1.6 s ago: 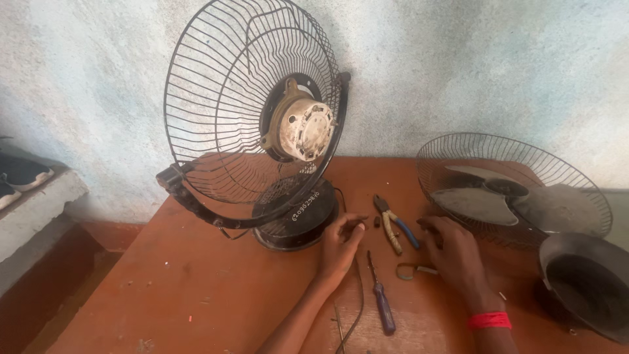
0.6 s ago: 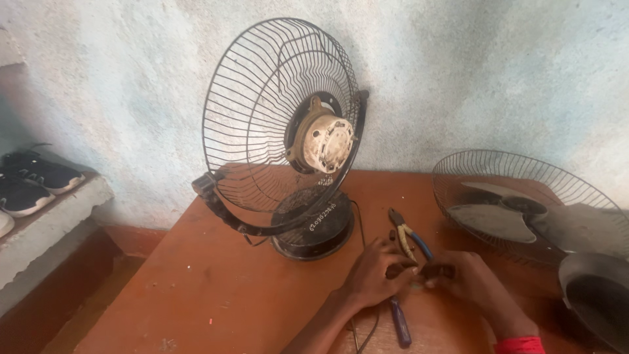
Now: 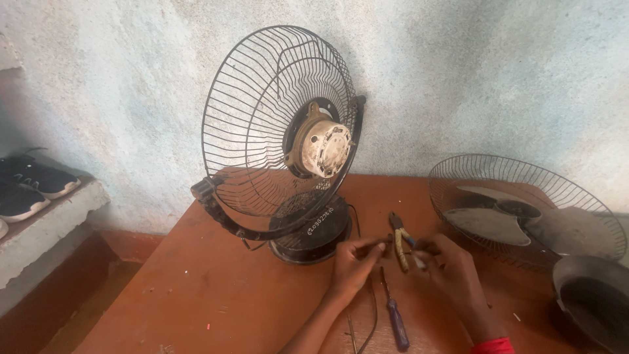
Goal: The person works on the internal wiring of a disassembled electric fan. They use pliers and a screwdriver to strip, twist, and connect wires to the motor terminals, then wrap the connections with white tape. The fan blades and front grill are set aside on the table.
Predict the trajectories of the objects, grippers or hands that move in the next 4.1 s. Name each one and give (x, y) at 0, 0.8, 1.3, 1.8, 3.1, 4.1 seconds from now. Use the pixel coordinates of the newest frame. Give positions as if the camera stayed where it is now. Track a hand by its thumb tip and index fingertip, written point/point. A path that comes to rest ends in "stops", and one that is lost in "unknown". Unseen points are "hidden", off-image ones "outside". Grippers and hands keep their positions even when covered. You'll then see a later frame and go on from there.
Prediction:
small green metal ring clamp: (383, 248) (370, 240) (366, 236) (364, 236) (359, 235) (383, 250)
bent metal strip bracket: (419, 261) (441, 245) (431, 261) (425, 269) (433, 286) hidden
left hand: (382, 247)/(388, 240) (368, 233)/(373, 229) (360, 230)/(367, 225) (361, 230)/(369, 231) (358, 235)/(365, 226) (380, 244)/(385, 245)
right hand: (416, 251)/(418, 242) (448, 241)/(440, 232) (438, 249)/(431, 242) (447, 259)/(436, 235) (453, 255)/(438, 248) (397, 262)/(401, 247)

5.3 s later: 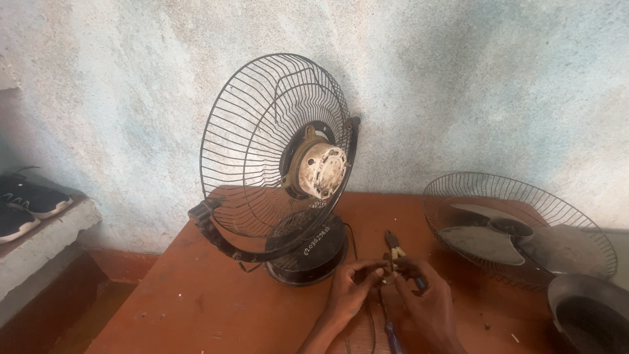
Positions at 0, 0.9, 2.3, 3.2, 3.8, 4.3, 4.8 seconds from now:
left hand: (384, 272)/(387, 266) (384, 273)/(388, 269) (383, 277)/(386, 273) (388, 281)/(387, 264) (346, 256)/(345, 243) (292, 256)/(293, 261) (280, 245)/(282, 252)
right hand: (394, 276)/(397, 265) (397, 276)/(396, 270) (395, 279)/(394, 270) (390, 275)/(397, 270) (368, 267)/(366, 252) (316, 278)/(308, 253) (301, 260)/(312, 262)

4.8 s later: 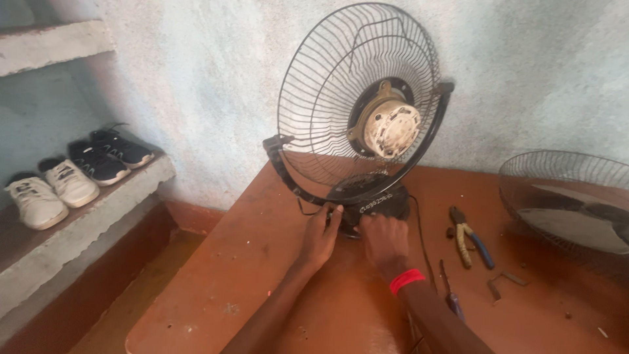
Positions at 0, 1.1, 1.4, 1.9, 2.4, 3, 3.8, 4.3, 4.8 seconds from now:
small green metal ring clamp: hidden hidden hidden (291, 235) (319, 244) (365, 258) (331, 270) (396, 185) (399, 194)
white capacitor with coloured wires: hidden hidden (345, 175) (345, 175) (345, 175) (374, 207) (403, 238) (421, 209) (422, 206)
left hand: (339, 209)/(340, 215) (278, 198)/(282, 197) (275, 209)/(280, 220) (294, 220)/(294, 235) (301, 243)/(308, 214) (381, 236)/(377, 271) (344, 285)/(332, 290) (389, 182)/(395, 194) (396, 196)/(400, 198)
right hand: (358, 226)/(369, 230) (348, 232)/(358, 227) (315, 240)/(306, 223) (300, 229)/(296, 214) (342, 215)/(338, 219) (389, 201)/(380, 198) (410, 244)/(411, 224) (428, 209)/(429, 193) (426, 198)/(423, 189)

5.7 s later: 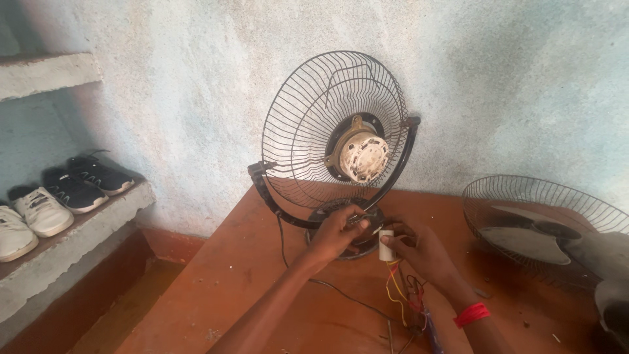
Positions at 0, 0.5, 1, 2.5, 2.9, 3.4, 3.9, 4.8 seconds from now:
small green metal ring clamp: (360, 218) (363, 210) (383, 231) (369, 217) (364, 213) (375, 200) (372, 193) (372, 182)
white capacitor with coloured wires: (387, 245) (398, 228) (386, 232) (361, 221) (364, 219) (380, 202) (379, 194) (383, 176)
left hand: (369, 221)/(369, 219) (364, 216)/(364, 215) (377, 235)/(379, 237) (373, 226)/(370, 217) (363, 207)/(360, 207) (372, 196)/(371, 192) (366, 191)/(364, 186) (363, 181)/(365, 176)
right hand: (386, 237)/(385, 221) (398, 221)/(401, 216) (391, 224)/(389, 221) (376, 213)/(380, 207) (378, 209)/(385, 202) (381, 202)/(382, 190) (374, 203)/(380, 179) (374, 186)/(377, 160)

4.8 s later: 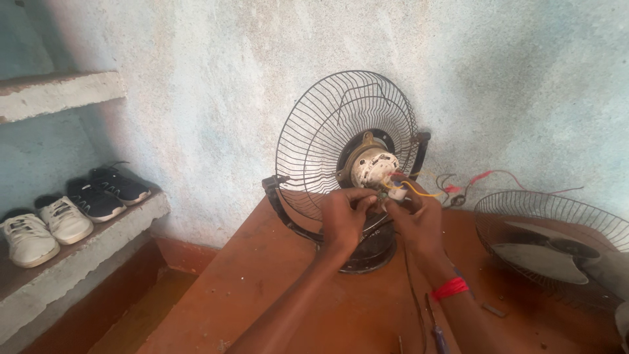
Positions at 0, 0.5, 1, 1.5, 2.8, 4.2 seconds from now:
small green metal ring clamp: (383, 197) (375, 190) stops
white capacitor with coloured wires: (395, 194) (384, 183) (381, 179) (385, 180) (381, 181) (379, 179)
left hand: (374, 196)/(376, 190) (362, 191)/(360, 188) (360, 188)/(358, 182) (354, 190)/(353, 181) (362, 191)/(361, 189) (362, 188)/(360, 185)
right hand: (385, 201)/(388, 175) (374, 192)/(381, 166) (371, 189)/(387, 169) (375, 190)/(392, 169) (372, 193)/(386, 170) (370, 189)/(384, 168)

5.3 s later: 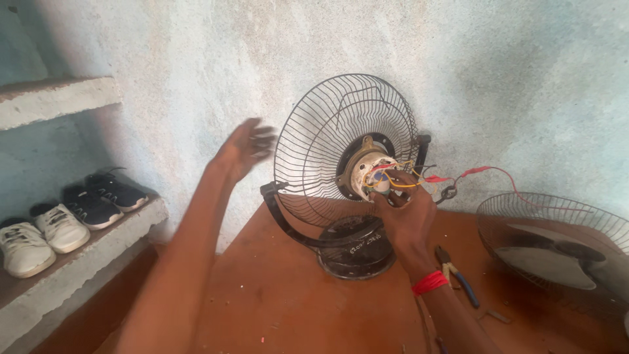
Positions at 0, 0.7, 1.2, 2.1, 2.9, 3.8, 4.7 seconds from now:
small green metal ring clamp: (375, 191) (374, 193) (372, 193) (372, 192) (377, 200) (370, 205) (371, 206)
white capacitor with coloured wires: (381, 183) (382, 186) (383, 190) (380, 188) (381, 196) (366, 208) (366, 208)
left hand: (262, 120)/(276, 129) (313, 135)/(331, 163) (318, 142)/(335, 168) stops
right hand: (373, 194)/(387, 173) (373, 196)/(387, 176) (374, 200)/(393, 184) (370, 198)/(387, 180) (366, 210)/(375, 207) (370, 207)/(358, 219) (492, 292)/(494, 288)

